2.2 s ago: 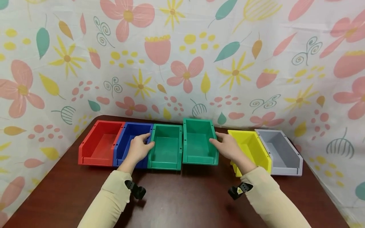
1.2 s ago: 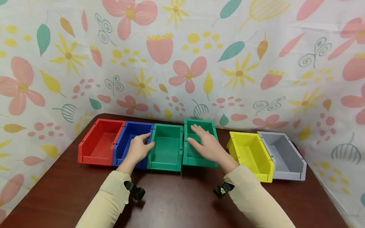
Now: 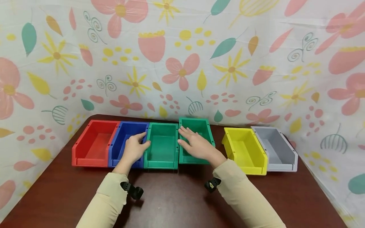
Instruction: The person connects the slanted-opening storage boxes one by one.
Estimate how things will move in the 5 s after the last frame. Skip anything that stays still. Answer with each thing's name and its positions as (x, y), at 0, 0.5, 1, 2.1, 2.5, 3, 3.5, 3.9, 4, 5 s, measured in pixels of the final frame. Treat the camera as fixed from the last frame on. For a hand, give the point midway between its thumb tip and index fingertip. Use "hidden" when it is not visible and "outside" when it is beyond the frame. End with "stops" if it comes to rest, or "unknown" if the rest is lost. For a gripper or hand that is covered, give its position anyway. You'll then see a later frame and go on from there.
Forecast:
yellow storage bin: (245, 151) (245, 151) (245, 151) (245, 151) (245, 151) (244, 151) (234, 149) (232, 148) (232, 148) (226, 141)
left hand: (154, 136) (154, 137) (154, 136) (151, 134) (165, 129) (183, 135) stops

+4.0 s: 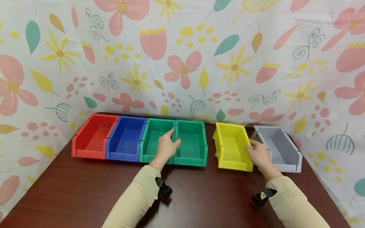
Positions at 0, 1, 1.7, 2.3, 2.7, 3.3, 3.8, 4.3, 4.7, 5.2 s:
yellow storage bin: (234, 147) (228, 140) (225, 138) (225, 138) (225, 138) (225, 138) (225, 138) (224, 138) (224, 139) (223, 141)
right hand: (253, 142) (247, 135) (244, 131) (238, 122) (218, 129) (215, 130) stops

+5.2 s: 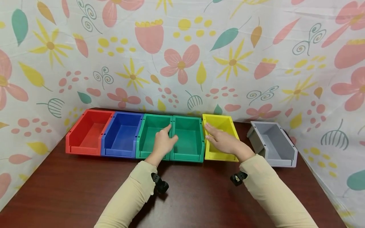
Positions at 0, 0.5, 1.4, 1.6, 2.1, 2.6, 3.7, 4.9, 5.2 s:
gray storage bin: (273, 144) (273, 144) (273, 144) (273, 144) (273, 144) (273, 144) (264, 143) (250, 136) (249, 136)
left hand: (179, 129) (179, 129) (179, 130) (178, 129) (177, 129) (201, 130) (205, 131) stops

